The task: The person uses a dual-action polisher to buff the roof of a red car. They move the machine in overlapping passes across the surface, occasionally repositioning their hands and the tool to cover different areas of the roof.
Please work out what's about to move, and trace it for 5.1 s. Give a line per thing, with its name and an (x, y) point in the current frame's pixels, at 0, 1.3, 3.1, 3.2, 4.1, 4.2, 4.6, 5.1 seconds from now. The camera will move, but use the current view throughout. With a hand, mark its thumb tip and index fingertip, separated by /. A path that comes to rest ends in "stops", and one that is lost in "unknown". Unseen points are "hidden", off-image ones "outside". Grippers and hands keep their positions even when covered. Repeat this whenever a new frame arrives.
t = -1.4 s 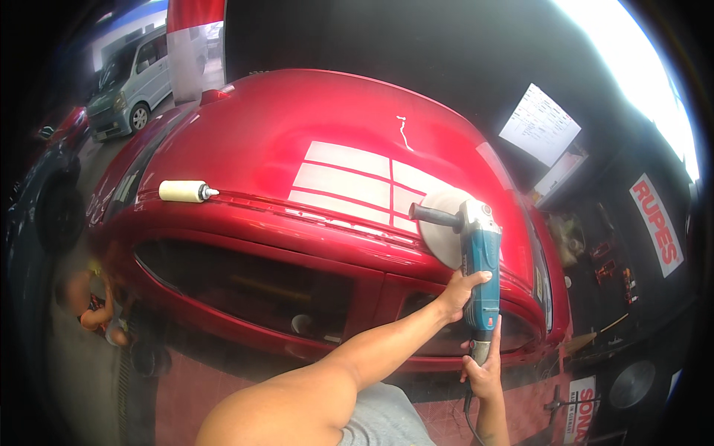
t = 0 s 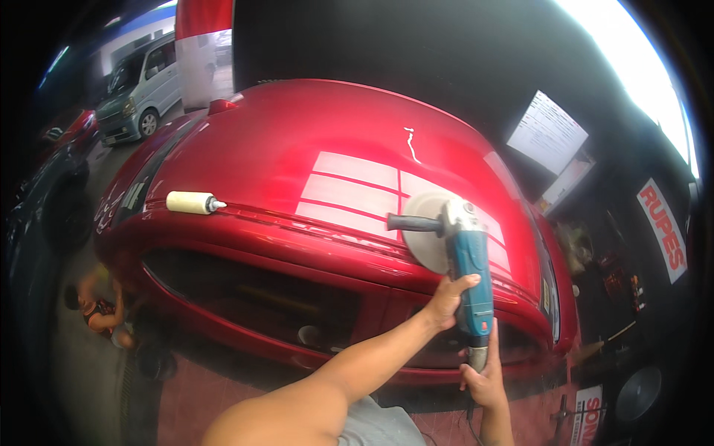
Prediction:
teal electric polisher with round pad: (465, 252) (393, 216) (528, 243) (529, 240) (399, 191) (403, 196) (523, 267) (490, 242)
left hand: (477, 276)/(480, 270) (405, 230)/(417, 228) (533, 246)/(534, 252) (536, 242)/(537, 249) (384, 196)/(402, 201) (393, 207)/(412, 213) (533, 281)/(532, 284) (507, 258)/(506, 255)
right hand: (464, 369)/(498, 319) (418, 337)/(444, 276) (517, 308)/(540, 282) (520, 303)/(541, 277) (416, 288)/(425, 239) (419, 302)/(429, 250) (513, 348)/(548, 315) (499, 329)/(529, 287)

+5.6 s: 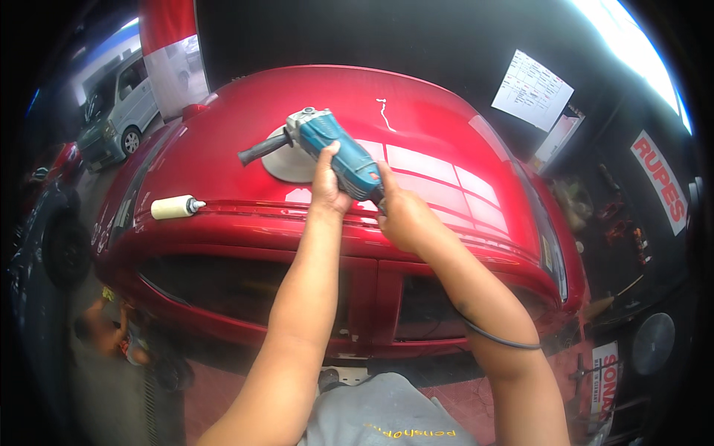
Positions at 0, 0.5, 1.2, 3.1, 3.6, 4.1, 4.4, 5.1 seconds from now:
teal electric polisher with round pad: (324, 143) (354, 173) (487, 208) (385, 175) (474, 195) (501, 191) (490, 164) (449, 111)
left hand: (334, 143)/(347, 141) (367, 184)/(380, 179) (506, 224)/(504, 223) (389, 175)/(407, 178) (487, 208)/(493, 211) (518, 198)/(514, 197) (506, 176)/(485, 190) (310, 226)/(296, 217)
right hand: (384, 217)/(386, 162) (411, 269)/(423, 211) (500, 301)/(532, 259) unknown

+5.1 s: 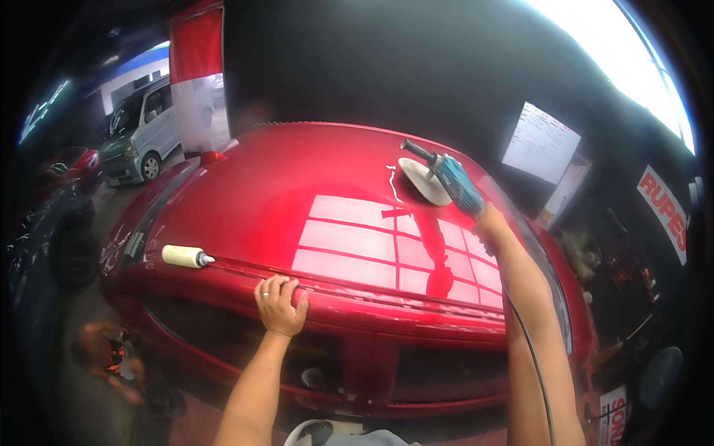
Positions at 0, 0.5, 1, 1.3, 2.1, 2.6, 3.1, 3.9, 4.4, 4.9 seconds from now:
teal electric polisher with round pad: (450, 181) (425, 162) (384, 162) (420, 184) (440, 171) (416, 160) (400, 157) (344, 147) (365, 152) (450, 174)
right hand: (474, 230)/(483, 216) (456, 202)/(460, 189) (423, 202)/(426, 186) (464, 238)/(470, 215) (457, 210)/(472, 187) (434, 196)/(444, 173) (420, 193)/(429, 170) (379, 184)/(383, 152) (396, 188)/(402, 160) (475, 212)/(482, 187)

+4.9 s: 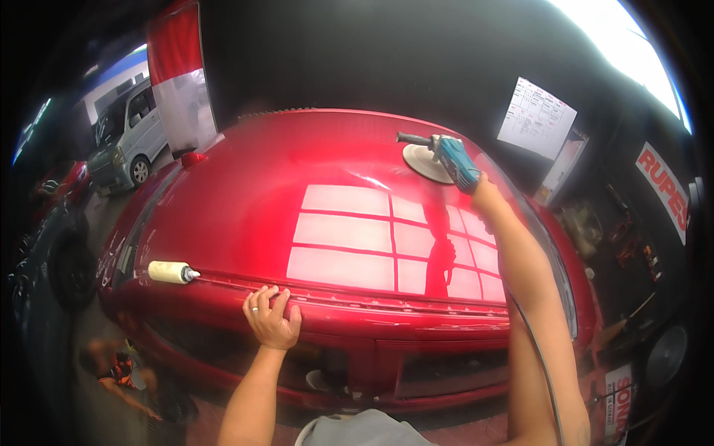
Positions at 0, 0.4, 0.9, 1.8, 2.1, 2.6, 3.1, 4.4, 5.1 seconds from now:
teal electric polisher with round pad: (451, 159) (456, 171) (346, 154) (404, 167) (457, 186) (434, 186) (333, 166) (457, 178) (349, 149)
left hand: (297, 306)/(286, 292) (302, 305)/(290, 290) (301, 305)/(290, 291) (304, 303)/(293, 289) (299, 301)/(289, 290) (303, 301)/(292, 289) (309, 302)/(297, 288) (306, 301)/(294, 289) (312, 302)/(298, 289)
right hand: (479, 201)/(485, 172) (492, 227)/(497, 187) (406, 194)/(396, 155) (460, 221)/(457, 180) (501, 248)/(505, 205) (487, 252)/(490, 205) (408, 217)/(395, 168) (498, 233)/(500, 193) (397, 189)/(398, 149)

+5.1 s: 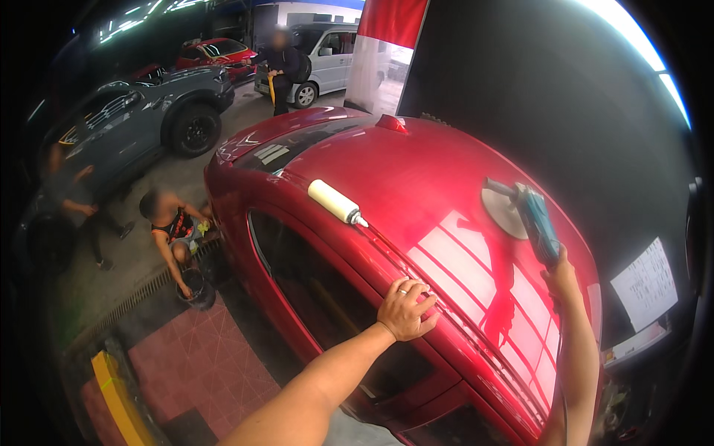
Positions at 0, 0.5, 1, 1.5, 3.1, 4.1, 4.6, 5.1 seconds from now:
teal electric polisher with round pad: (531, 216) (535, 221) (568, 258) (588, 296) (550, 223) (578, 253) (540, 203) (517, 186)
left hand: (438, 315)/(435, 297) (436, 314)/(433, 296) (438, 315)/(436, 297) (439, 314)/(436, 296) (423, 312)/(421, 294) (431, 315)/(430, 297) stops
right hand: (544, 274)/(563, 243) (546, 279)/(565, 248) (571, 311)/(593, 284) (583, 349)/(606, 326) (558, 276)/(569, 256) (581, 297)/(598, 273) (554, 251)/(565, 228) (540, 234)/(546, 208)

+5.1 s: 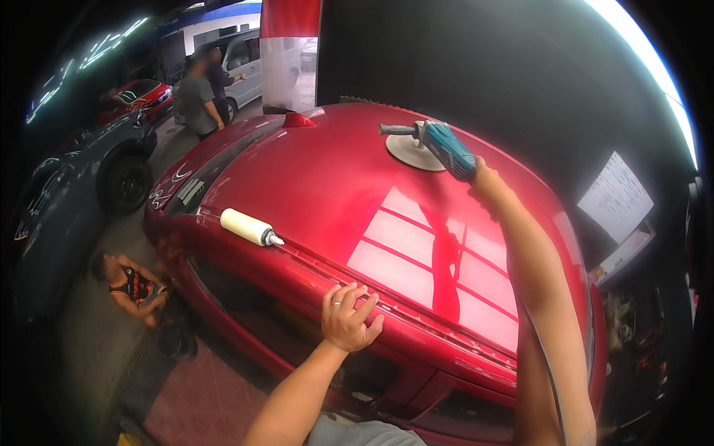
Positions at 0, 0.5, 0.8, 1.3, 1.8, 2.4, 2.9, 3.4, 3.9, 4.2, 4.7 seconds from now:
teal electric polisher with round pad: (438, 146) (429, 160) (417, 176) (406, 197) (412, 171) (427, 149) (485, 172) (537, 209) (530, 202) (475, 166) (439, 143)
right hand: (478, 190)/(479, 159) (475, 217)/(480, 176) (475, 240)/(480, 192) (473, 266)/(477, 212) (471, 234)/(475, 186) (466, 197)/(469, 165) (514, 220)/(520, 191) (551, 258)/(563, 232) (548, 255)/(563, 223) (503, 216)/(512, 185) (465, 183)/(471, 157)

